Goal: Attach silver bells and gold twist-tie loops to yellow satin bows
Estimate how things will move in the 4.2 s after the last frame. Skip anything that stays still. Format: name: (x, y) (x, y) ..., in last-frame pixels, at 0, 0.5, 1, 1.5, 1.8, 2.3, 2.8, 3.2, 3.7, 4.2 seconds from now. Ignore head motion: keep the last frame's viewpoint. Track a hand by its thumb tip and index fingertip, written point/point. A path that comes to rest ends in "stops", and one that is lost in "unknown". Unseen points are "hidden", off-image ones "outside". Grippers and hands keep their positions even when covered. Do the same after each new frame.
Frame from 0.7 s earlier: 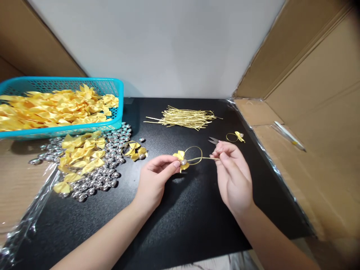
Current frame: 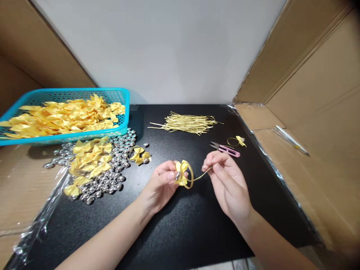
yellow satin bow with silver bell and gold loop: (181, 173) (184, 173) (188, 166) (188, 168) (189, 170) (186, 169) (185, 169) (184, 167) (192, 176) (193, 178)
left hand: (179, 175)/(174, 172) (185, 174)/(179, 172) (190, 172)/(183, 172) (188, 170)/(184, 170) (189, 173)/(183, 170) (187, 174)/(184, 173) (186, 171)/(188, 169) (187, 170)/(186, 159) (189, 180)/(194, 178) (192, 181)/(194, 181)
right hand: (215, 163)/(213, 166) (204, 160)/(203, 162) (195, 178)/(190, 175) (191, 180)/(187, 178) (192, 176)/(192, 181) (199, 178)/(202, 189) (207, 172)/(200, 178) (193, 173)/(190, 170) (196, 164)/(195, 179) (195, 163)/(191, 168)

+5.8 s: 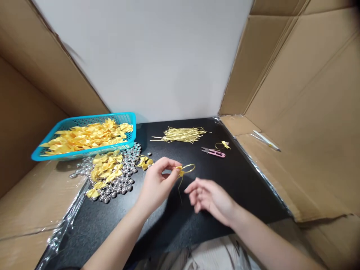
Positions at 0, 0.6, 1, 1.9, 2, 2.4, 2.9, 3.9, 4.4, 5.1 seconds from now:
yellow satin bow with silver bell and gold loop: (181, 172) (187, 170) (198, 188) (188, 196) (189, 197) (187, 195) (186, 194) (187, 193) stops
left hand: (181, 168)/(181, 169) (182, 166)/(179, 170) (197, 183)/(197, 182) (181, 198)/(184, 199) (182, 196)/(183, 196) (182, 197)/(181, 201) (183, 198)/(184, 197) (182, 199)/(184, 200) (185, 196)/(184, 200) (186, 196)/(187, 197)
right hand: (193, 174)/(187, 186) (221, 149)/(216, 149) (204, 153)/(193, 152) (192, 190)/(193, 197) (193, 191)/(192, 198) (194, 194)/(192, 199) (193, 196)/(190, 200) (194, 196)/(192, 202) (192, 194)/(191, 199) (193, 190)/(194, 196)

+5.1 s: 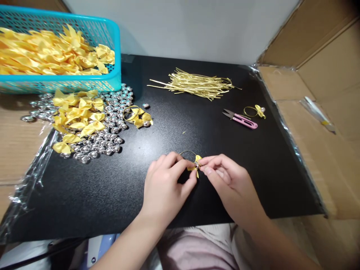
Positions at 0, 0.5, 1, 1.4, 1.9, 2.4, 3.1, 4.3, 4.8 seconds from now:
right hand: (207, 167)/(207, 176) (207, 173)/(209, 186) (209, 174)/(210, 186) (208, 173)/(210, 185) (203, 173)/(204, 183) (205, 175)/(208, 187) (203, 177)/(208, 190) (200, 178)/(204, 190) (199, 176)/(200, 186)

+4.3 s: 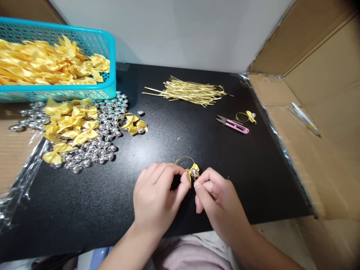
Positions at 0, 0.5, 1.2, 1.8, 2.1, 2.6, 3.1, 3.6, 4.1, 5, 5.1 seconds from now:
yellow satin bow with silver bell and gold loop: (193, 173) (195, 172) (194, 175) (195, 176) (194, 176) (195, 176) (197, 178) (199, 180) stops
left hand: (183, 172)/(183, 178) (186, 175)/(186, 182) (182, 176)/(186, 180) (183, 176)/(185, 183) (182, 176)/(184, 183) (185, 178)/(187, 185) (182, 178)/(188, 183) (187, 178)/(191, 182) (187, 176)/(188, 187) stops
right hand: (195, 185)/(198, 196) (193, 182)/(195, 193) (195, 186)/(195, 194) (195, 186)/(196, 195) (196, 188)/(196, 196) (195, 186)/(195, 195) (197, 185)/(198, 196) (195, 187)/(199, 201) (194, 190)/(202, 203) stops

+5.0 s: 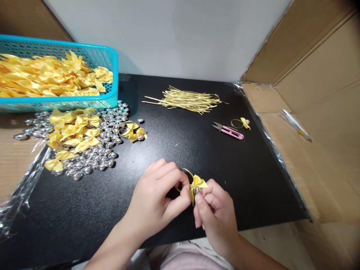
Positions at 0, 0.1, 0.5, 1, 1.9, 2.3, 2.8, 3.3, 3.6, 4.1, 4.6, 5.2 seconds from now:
yellow satin bow with silver bell and gold loop: (196, 187) (196, 187) (195, 188) (194, 185) (190, 182) (191, 182) (190, 181) stops
left hand: (186, 182)/(185, 193) (186, 181)/(184, 193) (181, 181)/(182, 194) (184, 180)/(183, 193) (179, 179)/(181, 191) (179, 178)/(181, 189) (179, 176)/(181, 188) (181, 175)/(182, 188) (180, 176)/(181, 189) (183, 179)/(183, 187) (180, 175)/(181, 186) (182, 177)/(183, 189)
right hand: (196, 193)/(200, 208) (193, 195)/(199, 209) (193, 196)/(200, 211) (196, 193)/(199, 208) (184, 194)/(185, 199) (179, 194)/(183, 200) (182, 194)/(180, 198) (185, 195)/(187, 201) (185, 196)/(188, 200) (186, 193)/(189, 199) (189, 193)/(191, 188) (198, 188)/(207, 190)

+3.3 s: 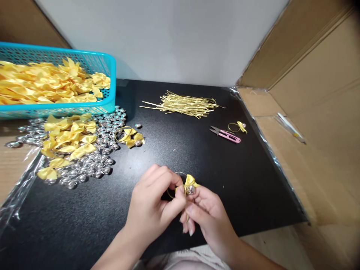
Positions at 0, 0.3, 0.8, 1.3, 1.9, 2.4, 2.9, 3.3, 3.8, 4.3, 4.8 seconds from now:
yellow satin bow with silver bell and gold loop: (190, 186) (189, 186) (190, 185) (187, 183) (189, 185) (189, 186) (187, 182) (184, 180) (188, 183) stops
left hand: (179, 181)/(180, 195) (178, 182)/(179, 196) (181, 185)/(181, 194) (178, 181)/(179, 193) (180, 183)/(181, 196) (179, 184)/(181, 196) (176, 181)/(178, 192) (175, 179)/(176, 189) (178, 184)/(181, 193) stops
right hand: (183, 202)/(185, 207) (183, 203)/(187, 206) (184, 199)/(187, 205) (187, 199)/(189, 194) (196, 195)/(205, 196) (195, 199)/(203, 196) (188, 209)/(200, 199) (196, 200)/(192, 206) (190, 196)/(192, 201) (194, 200)/(189, 205) (193, 195)/(190, 201)

